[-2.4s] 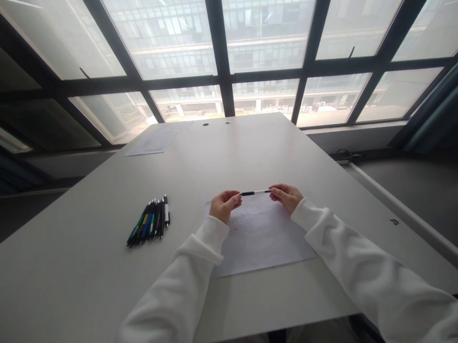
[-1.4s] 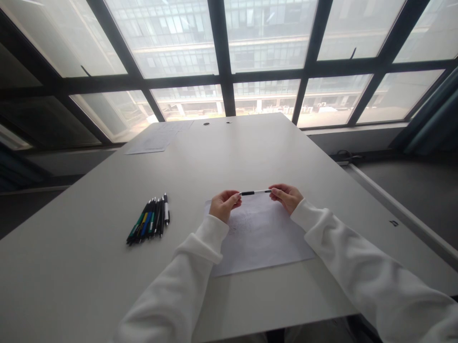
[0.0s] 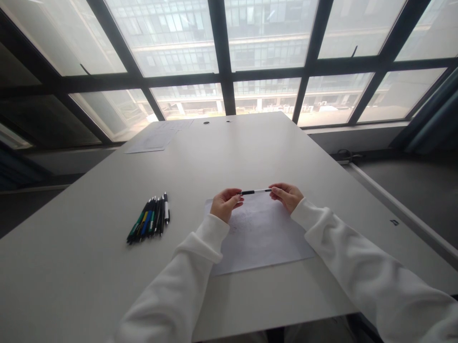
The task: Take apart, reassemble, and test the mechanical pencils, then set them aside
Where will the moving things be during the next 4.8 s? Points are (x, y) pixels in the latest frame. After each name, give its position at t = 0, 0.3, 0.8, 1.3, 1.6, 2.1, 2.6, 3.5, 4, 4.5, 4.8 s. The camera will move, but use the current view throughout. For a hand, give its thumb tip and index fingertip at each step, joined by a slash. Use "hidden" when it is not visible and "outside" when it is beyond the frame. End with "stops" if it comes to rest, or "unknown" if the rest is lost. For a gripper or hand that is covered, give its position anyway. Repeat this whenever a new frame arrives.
clear pen barrel with black grip: (258, 191) (258, 191) (258, 191) (258, 191) (259, 191) (258, 191) (259, 191) (274, 184) (259, 197) (259, 190) (259, 190)
thin dark pen refill: hidden hidden hidden hidden hidden hidden (239, 193) (235, 189) (245, 196) (253, 201) (254, 203)
small metal pen tip cone: (240, 193) (240, 192) (239, 192) (239, 193) (240, 192) (239, 192) (236, 193) (220, 190) (232, 195) (239, 201) (242, 203)
left hand: (242, 196)/(240, 192) (240, 193)/(240, 195) (242, 195)/(240, 191) (242, 195)/(239, 191) (242, 194)/(240, 194) (239, 191)/(240, 197) (239, 194)/(237, 194) (221, 192)/(220, 190) (232, 197)/(231, 195) (239, 201)/(236, 199) (243, 204)/(240, 202)
right hand: (273, 188)/(270, 188) (273, 188)/(270, 188) (273, 188)/(269, 188) (273, 188)/(269, 188) (273, 188)/(269, 188) (273, 188)/(269, 188) (273, 188)/(270, 188) (288, 183)/(286, 183) (273, 199)/(270, 197) (266, 203)/(260, 195) (263, 205)/(257, 204)

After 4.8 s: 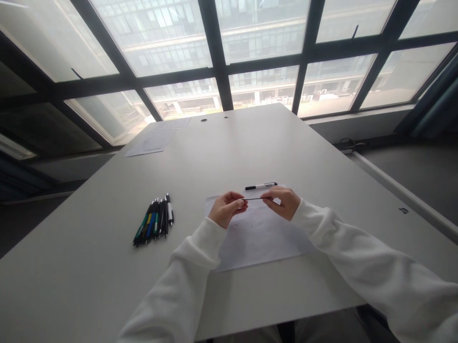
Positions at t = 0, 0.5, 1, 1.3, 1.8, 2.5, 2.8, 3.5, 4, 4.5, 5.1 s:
thin dark pen refill: (256, 199) (261, 194) (264, 195) (266, 191) (266, 196) (257, 200) (260, 201) (264, 197) stops
left hand: (244, 201)/(242, 199) (237, 201)/(234, 196) (237, 203)/(236, 200) (241, 202)/(240, 200) (240, 202)/(240, 198) (247, 206)/(249, 203) (237, 206)/(240, 204) (241, 217)/(235, 199) (233, 202)/(231, 196) (230, 201)/(231, 199) (231, 202)/(232, 200)
right hand: (265, 200)/(259, 200) (270, 196)/(265, 195) (271, 197)/(268, 196) (273, 195)/(271, 193) (273, 196)/(269, 196) (259, 205)/(256, 204) (259, 203)/(259, 204) (274, 189)/(272, 188) (287, 187)/(285, 185) (279, 186)/(277, 184) (276, 188)/(269, 179)

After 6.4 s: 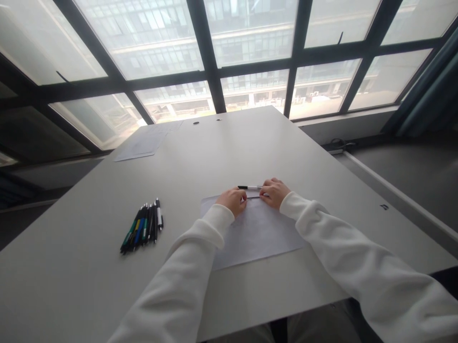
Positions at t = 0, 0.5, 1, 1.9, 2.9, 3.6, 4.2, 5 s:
thin dark pen refill: (257, 197) (256, 192) (252, 196) (246, 199) (250, 196) (252, 196) (247, 201) (245, 195)
left hand: (245, 201)/(246, 201) (235, 205)/(236, 204) (230, 205)/(230, 203) (234, 205)/(233, 203) (228, 210)/(231, 205) (230, 209)/(231, 207) (237, 207)/(240, 203) (231, 204)/(234, 203)
right hand: (261, 196)/(261, 197) (261, 191)/(261, 193) (258, 197)/(254, 197) (255, 198)/(251, 199) (257, 196)/(255, 195) (259, 196)/(256, 195) (254, 200)/(251, 200) (262, 187)/(260, 186)

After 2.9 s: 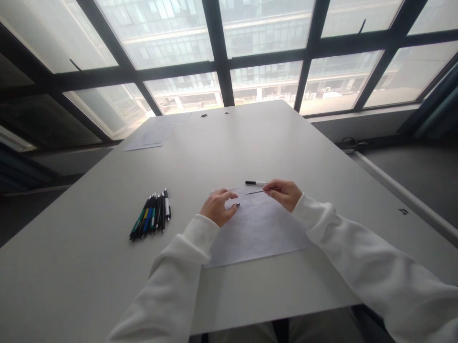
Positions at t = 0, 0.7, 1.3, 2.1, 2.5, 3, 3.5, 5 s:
clear pen barrel with black grip: (260, 183) (260, 183) (260, 183) (260, 183) (261, 183) (268, 175) (277, 178) (260, 189)
thin dark pen refill: (258, 191) (260, 192) (254, 196) (253, 191) (248, 190) (243, 189) (244, 191) (240, 198)
small metal pen tip cone: (237, 205) (236, 203) (242, 200) (238, 197) (235, 196) (231, 196) (231, 196) (235, 200)
left hand: (235, 205)/(238, 199) (237, 203)/(238, 201) (245, 202)/(248, 198) (239, 198)/(242, 197) (236, 197)/(238, 197) (232, 197)/(234, 197) (232, 198)/(234, 198) (238, 202)/(237, 201)
right hand: (267, 192)/(264, 191) (268, 192)/(265, 191) (263, 196)/(259, 195) (272, 183)/(269, 181) (273, 187)/(271, 182) (282, 176)/(280, 176) (293, 172)/(290, 173) (278, 181)/(274, 183)

